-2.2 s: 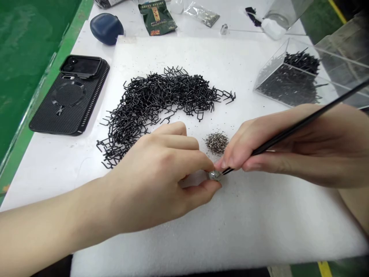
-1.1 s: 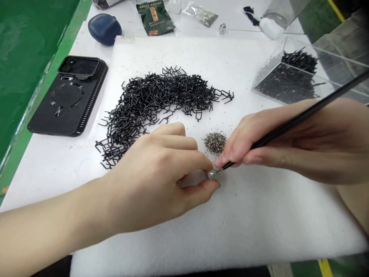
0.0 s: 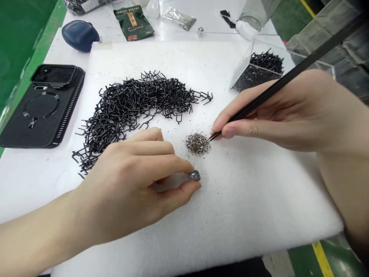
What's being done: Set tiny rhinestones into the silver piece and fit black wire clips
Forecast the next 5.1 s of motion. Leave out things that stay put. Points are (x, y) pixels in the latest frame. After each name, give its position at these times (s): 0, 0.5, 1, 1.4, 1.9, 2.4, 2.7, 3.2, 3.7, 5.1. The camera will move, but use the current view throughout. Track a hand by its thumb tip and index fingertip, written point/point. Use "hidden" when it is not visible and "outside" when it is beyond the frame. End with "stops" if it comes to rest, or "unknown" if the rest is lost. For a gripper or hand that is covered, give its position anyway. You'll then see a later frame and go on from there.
black tweezers: (287, 79) (261, 113) (250, 127) (251, 130) (250, 127) (255, 118) (265, 107) (272, 105) (259, 120) (259, 120)
left hand: (190, 175)/(190, 177) (193, 175)/(191, 177) (194, 177)/(188, 180) (193, 177)/(188, 179) (194, 176)/(190, 178) (195, 178)/(191, 178) (192, 176)/(191, 177) (194, 177)/(194, 178) (201, 178)/(193, 173) (195, 178)/(191, 178)
right hand: (218, 136)/(214, 135) (207, 169)/(207, 169) (210, 171)/(208, 170) (216, 172)/(209, 174) (217, 171)/(211, 170) (219, 160)/(213, 159) (217, 153)/(213, 152) (220, 151)/(218, 150) (210, 171)/(208, 171) (209, 168)/(208, 170)

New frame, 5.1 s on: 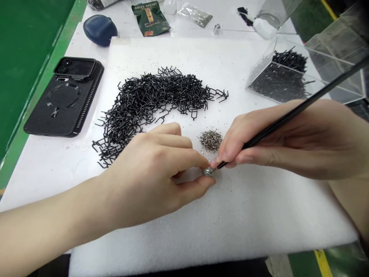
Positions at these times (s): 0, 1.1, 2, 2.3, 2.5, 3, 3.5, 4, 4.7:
black tweezers: (293, 114) hidden (275, 153) stops
small silver metal piece: (209, 172) (201, 171) (207, 180) (209, 178) (213, 179) (209, 159) (200, 130) (194, 114) (196, 105)
black wire clip: hidden hidden hidden hidden (186, 95) (188, 72) (237, 58) (213, 102) (217, 101)
left hand: (209, 172)/(204, 173) (201, 172)/(202, 172) (204, 183)/(208, 179) (201, 188)/(217, 177) (210, 191)/(222, 178) (208, 177)/(220, 155) (216, 144)/(214, 124) (207, 124)/(198, 105) (209, 109)/(200, 94)

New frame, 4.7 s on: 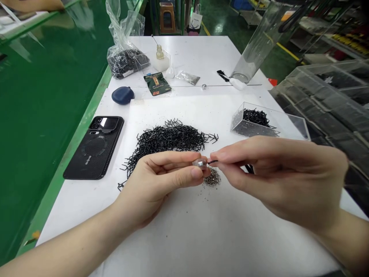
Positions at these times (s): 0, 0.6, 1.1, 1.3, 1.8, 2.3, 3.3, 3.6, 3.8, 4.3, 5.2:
small silver metal piece: (200, 164) (201, 166) (201, 167) (202, 170) (203, 177) (202, 175) (200, 183) (207, 200) (213, 217) stops
black wire clip: (212, 162) (215, 166) (214, 167) (213, 169) (216, 176) (216, 175) (239, 144) (236, 144) (233, 148) (229, 154) (282, 100)
left hand: (208, 168)/(202, 157) (211, 177)/(204, 160) (211, 177)/(205, 161) (211, 179)/(203, 163) (209, 187)/(203, 170) (212, 193)/(203, 171) (213, 193)/(220, 187) (215, 228)/(222, 229) (230, 234)/(227, 204) (198, 200)/(243, 164) (192, 194)/(218, 149)
right hand: (222, 159)/(220, 165) (218, 165)/(229, 171) (219, 163)/(225, 171) (219, 164)/(226, 174) (218, 176)/(225, 181) (219, 175)/(224, 182) (229, 148)/(257, 142) (231, 146)/(249, 138) (228, 151)/(247, 144) (221, 158)/(242, 152) (269, 113)/(306, 92)

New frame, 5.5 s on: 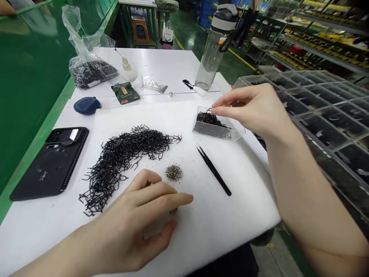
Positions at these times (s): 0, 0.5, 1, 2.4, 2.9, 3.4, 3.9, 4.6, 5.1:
black tweezers: (214, 169) (214, 169) (214, 162) (210, 152) (210, 156) (210, 155) (206, 168) (202, 171) (202, 172)
small silver metal piece: (174, 210) (175, 209) (175, 211) (175, 202) (176, 202) (176, 199) stops
left hand: (166, 214)/(191, 204) (171, 208)/(181, 204) (176, 211)/(183, 209) (176, 202)/(176, 201) (178, 201)/(177, 201) (174, 198)/(177, 199) (176, 199)/(180, 195) (176, 200)/(180, 197) (176, 201)/(178, 198)
right hand: (213, 112)/(213, 111) (208, 168)/(216, 158) (211, 157)/(196, 148) (184, 171)/(186, 171) (183, 175)/(183, 174) (185, 173)/(185, 174) (185, 193)/(184, 193) stops

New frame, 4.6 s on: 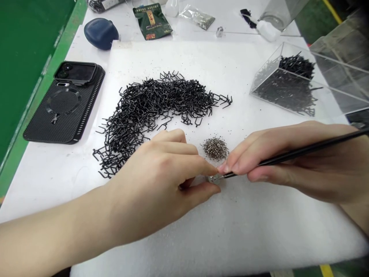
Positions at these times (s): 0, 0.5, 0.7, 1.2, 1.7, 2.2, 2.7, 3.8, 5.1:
black tweezers: (298, 153) (296, 153) (297, 153) (297, 153) (316, 129) (317, 130) (303, 151) (296, 151) (299, 150)
left hand: (213, 182)/(219, 179) (212, 182)/(215, 180) (213, 181)/(216, 178) (213, 182)/(218, 179) (213, 187)/(207, 174) (210, 177)/(212, 180) (212, 183)/(205, 183) (216, 182)/(209, 182) (212, 182)/(209, 183)
right hand: (234, 179)/(239, 179) (236, 180)/(240, 180) (235, 182)/(239, 181) (236, 183)/(240, 182) (243, 155)/(240, 154) (243, 156)/(239, 155) (238, 183)/(241, 184) (238, 177)/(240, 177) (239, 179)/(242, 180)

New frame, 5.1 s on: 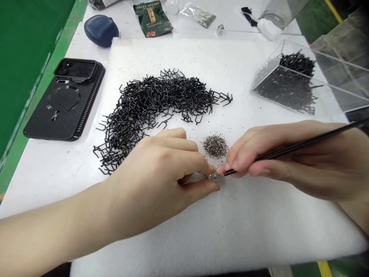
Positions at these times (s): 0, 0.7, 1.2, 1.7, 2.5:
black tweezers: (298, 146) hidden (319, 177) stops
small silver metal piece: (212, 176) (214, 177) (212, 159) (206, 134) (206, 121)
black wire clip: hidden hidden hidden (218, 98) (270, 77)
left hand: (212, 179)/(208, 179) (236, 178)/(224, 156) (210, 167)/(218, 158) (215, 151)/(221, 124) (221, 132)/(222, 105)
right hand: (239, 176)/(241, 176) (282, 122)/(288, 123) (304, 143)/(268, 141) (227, 97)/(215, 103) unknown

